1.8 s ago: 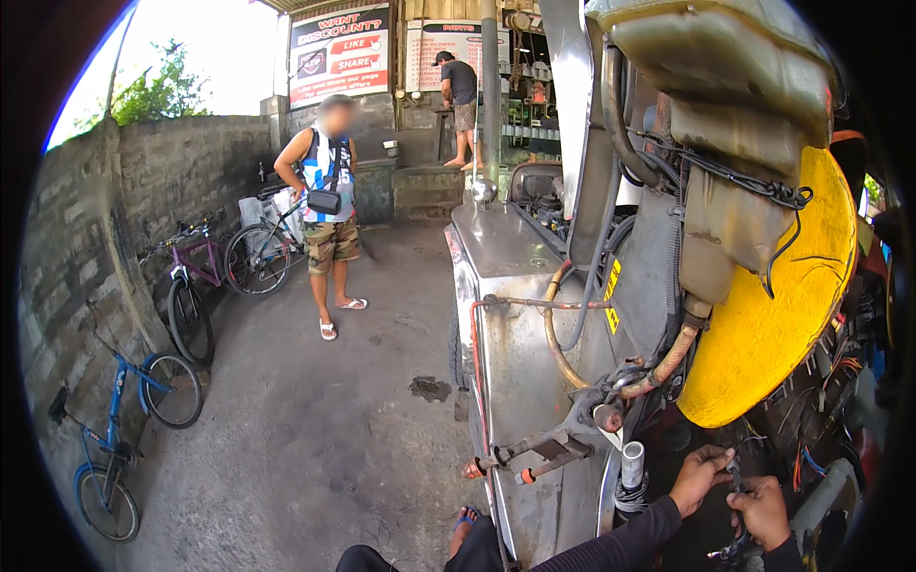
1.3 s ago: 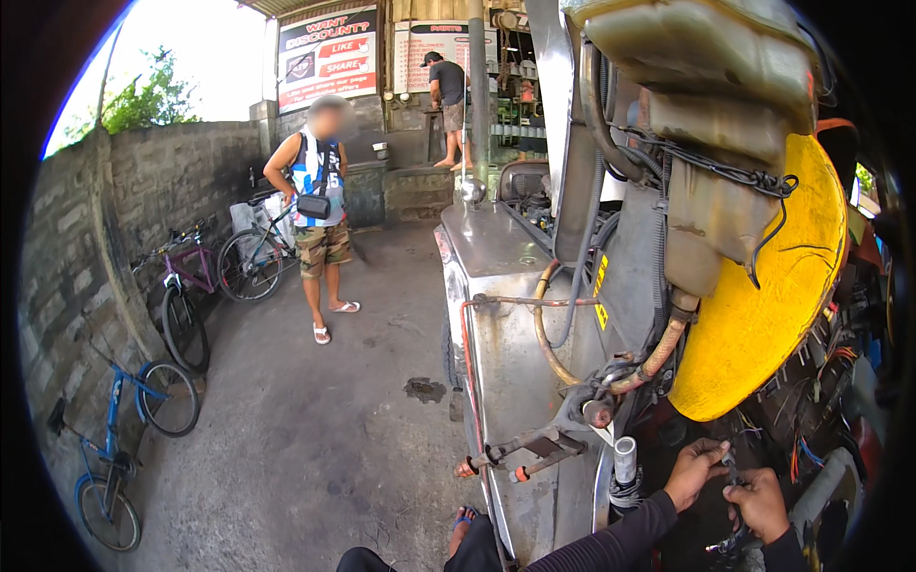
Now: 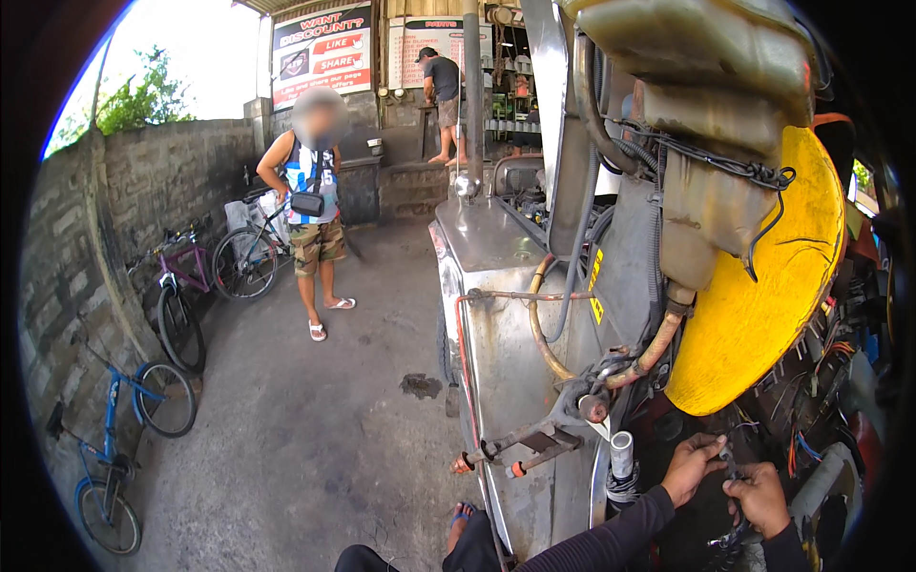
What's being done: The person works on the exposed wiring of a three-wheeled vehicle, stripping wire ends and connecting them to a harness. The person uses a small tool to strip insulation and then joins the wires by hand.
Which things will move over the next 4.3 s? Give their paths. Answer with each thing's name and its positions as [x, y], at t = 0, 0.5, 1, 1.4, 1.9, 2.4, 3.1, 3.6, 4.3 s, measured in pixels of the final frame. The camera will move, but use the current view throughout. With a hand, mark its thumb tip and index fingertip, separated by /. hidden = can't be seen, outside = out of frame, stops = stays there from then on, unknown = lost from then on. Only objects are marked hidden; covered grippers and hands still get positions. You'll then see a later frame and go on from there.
test light probe with black coiled cord: [736, 479] [729, 483] [727, 482] [729, 479] [742, 489] [765, 448] [752, 432] [768, 424] [761, 422]
small grey plastic connector plug: [724, 450] [714, 449] [718, 450] [721, 450] [713, 451] [698, 454] stops
left hand: [721, 438]/[723, 442] [711, 435]/[711, 440] [715, 439]/[717, 443] [717, 439]/[719, 443] [705, 434]/[708, 434] [687, 435]/[694, 434] [683, 436]/[688, 433] [683, 437]/[685, 436] [728, 406]/[728, 388]
right hand: [727, 486]/[725, 485] [717, 484]/[715, 483] [720, 489]/[718, 488] [722, 486]/[718, 483] [728, 489]/[726, 483] [752, 445]/[753, 447] [740, 426]/[739, 431] [754, 417]/[752, 417] [743, 417]/[744, 415]

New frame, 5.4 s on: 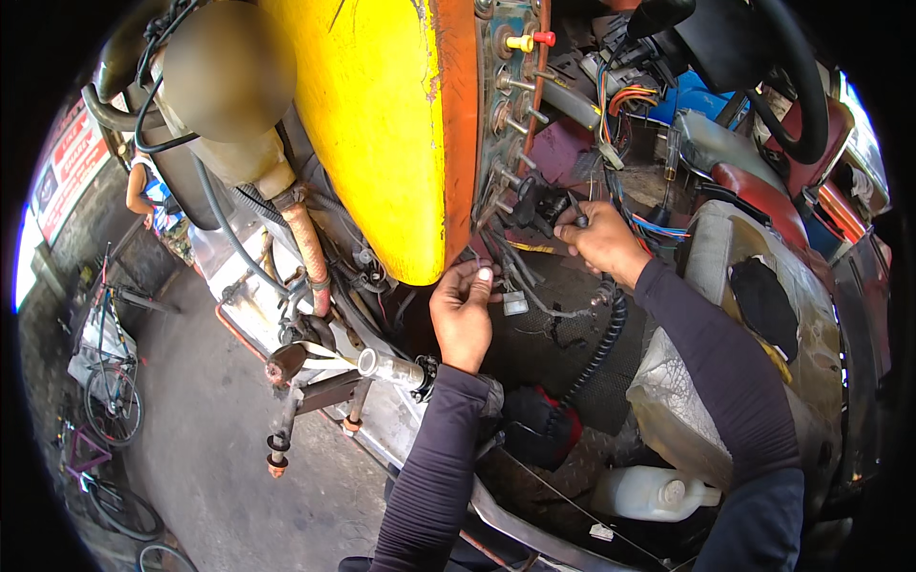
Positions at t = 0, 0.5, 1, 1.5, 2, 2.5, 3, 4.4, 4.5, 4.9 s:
test light probe with black coiled cord: [587, 227] [572, 263] [559, 287] [556, 284] [567, 278] [562, 274] [543, 299] [557, 390] [557, 394] [555, 366]
small grey plastic connector plug: [515, 303] [515, 303] [515, 301] [532, 287] [540, 286] [541, 284] [518, 300] [512, 307] stops
left hand: [484, 269]/[486, 266] [468, 271]/[474, 270] [470, 269]/[477, 269] [495, 277]/[502, 260] [525, 242]/[528, 269] [515, 260]/[514, 273] [506, 244]/[512, 247] [464, 473]/[467, 438] [402, 536]/[406, 518] outside
right hand: [560, 232]/[565, 233] [557, 275]/[552, 267] [532, 309]/[536, 298] [528, 307]/[548, 294] [544, 301]/[552, 294] [547, 300]/[554, 278] [527, 322]/[541, 298] [565, 396]/[556, 390] [571, 397]/[566, 390] [555, 381]/[554, 374]

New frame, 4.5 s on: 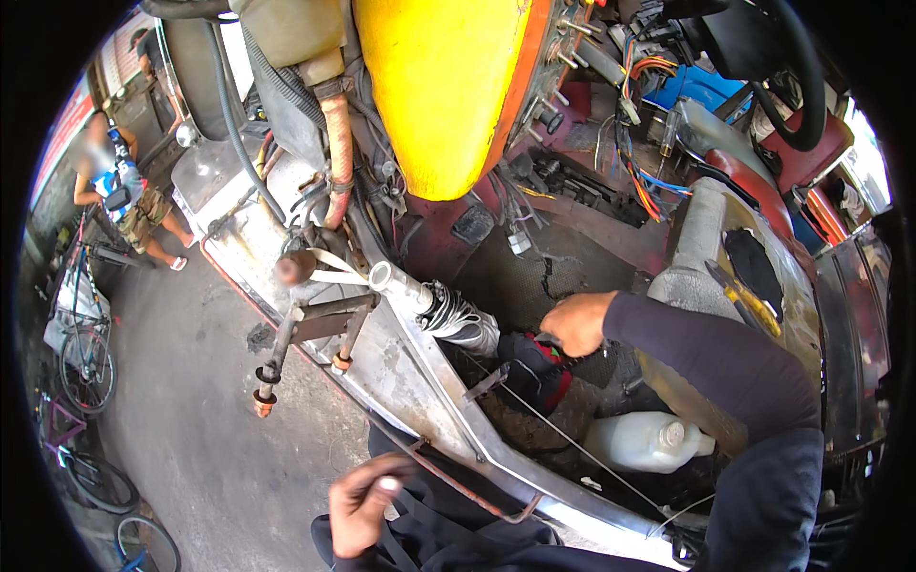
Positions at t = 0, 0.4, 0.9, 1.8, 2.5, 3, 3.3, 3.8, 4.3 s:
test light probe with black coiled cord: [552, 339] [545, 317] [558, 288] [598, 266] [623, 277] [619, 275] [619, 275] [622, 277] [628, 276]
short grey harness lead: [550, 259] [550, 259] [550, 259] [532, 245] [548, 248] [549, 249] [550, 249] [558, 251] [572, 252]
left hand: [399, 481]/[402, 462] [367, 551]/[354, 542] [359, 482]/[353, 475] [549, 240]/[557, 244] [550, 238]/[558, 242] [555, 238]/[557, 245] [556, 238]/[558, 244] [574, 238]/[573, 237] [595, 244]/[586, 244]
right hand: [567, 342]/[561, 336] [546, 331]/[543, 325] [545, 304]/[544, 281] [590, 267]/[579, 252] [610, 274]/[611, 285] [610, 270]/[610, 282] [608, 270]/[609, 282] [612, 271]/[613, 285] [625, 275]/[622, 281]

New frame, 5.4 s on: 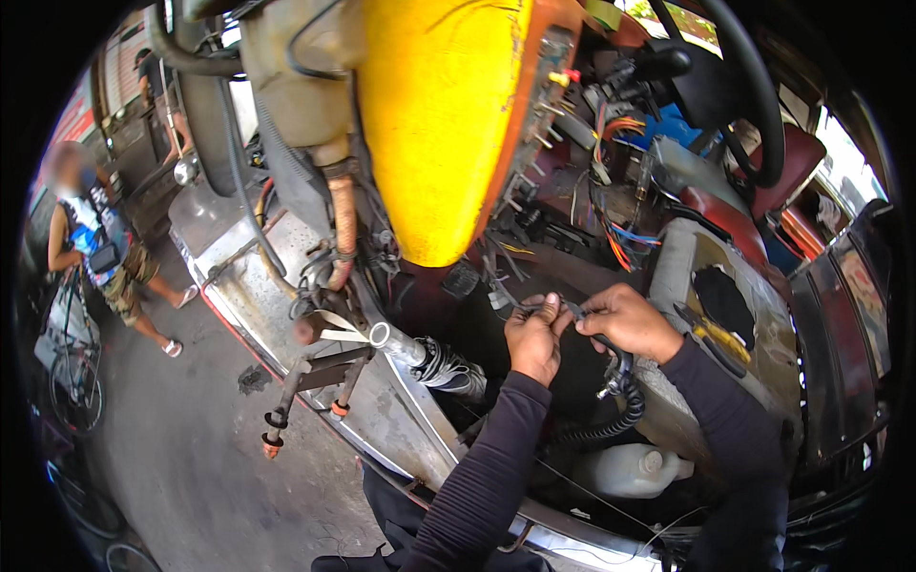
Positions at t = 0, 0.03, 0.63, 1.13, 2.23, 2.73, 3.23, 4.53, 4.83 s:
short grey harness lead: [532, 307] [535, 311] [537, 306] [537, 307] hidden hidden [552, 303] stops
long thin grey wire: hidden hidden hidden hidden outside [325, 518] [419, 430] [577, 324] [555, 328]
left hand: [556, 296]/[549, 296] [555, 298]/[549, 298] [558, 297]/[548, 295] [558, 299]/[548, 297] [363, 553]/[340, 532] [335, 516]/[321, 497] [387, 417]/[413, 372] [515, 254]/[516, 244] [513, 254]/[511, 246]
right hand: [586, 326]/[587, 332] [586, 327]/[586, 334] [586, 328]/[587, 336] [585, 332]/[585, 336] [574, 290]/[584, 276] [407, 482]/[389, 459] [452, 435]/[437, 412] [580, 234]/[579, 233] [558, 234]/[559, 233]

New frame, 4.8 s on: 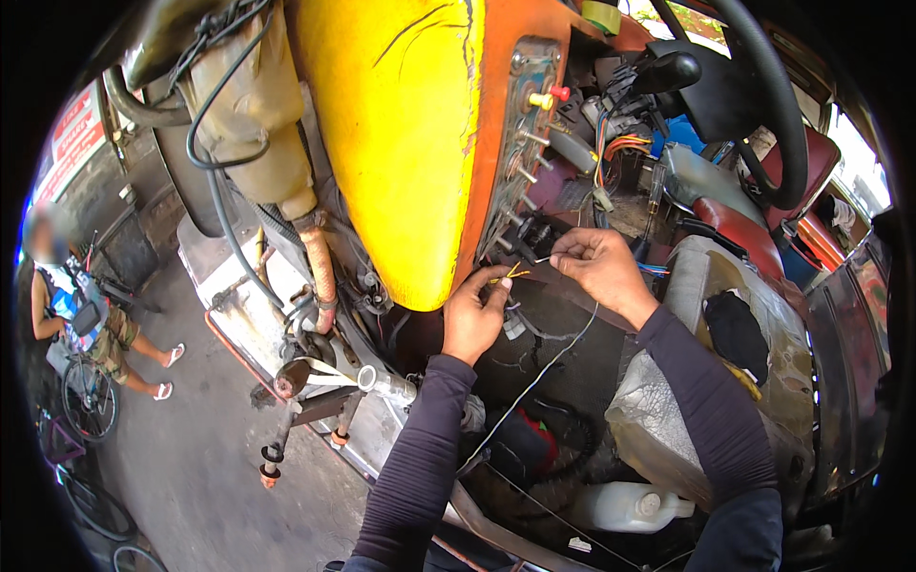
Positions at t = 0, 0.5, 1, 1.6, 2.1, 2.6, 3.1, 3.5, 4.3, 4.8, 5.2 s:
long thin grey wire: [544, 372] [534, 375] [534, 377] [528, 374] [532, 372] [525, 387] [521, 378] [536, 368] [519, 367] [520, 372] [518, 376]
right hand: [554, 262]/[555, 260] [551, 267]/[553, 259] [550, 268]/[554, 258] [549, 274]/[552, 265] [551, 274]/[554, 267] [560, 274]/[564, 267] [551, 265]/[555, 253] [553, 264]/[554, 254] [533, 272]/[534, 261] [537, 275]/[536, 263] [537, 280]/[537, 271]

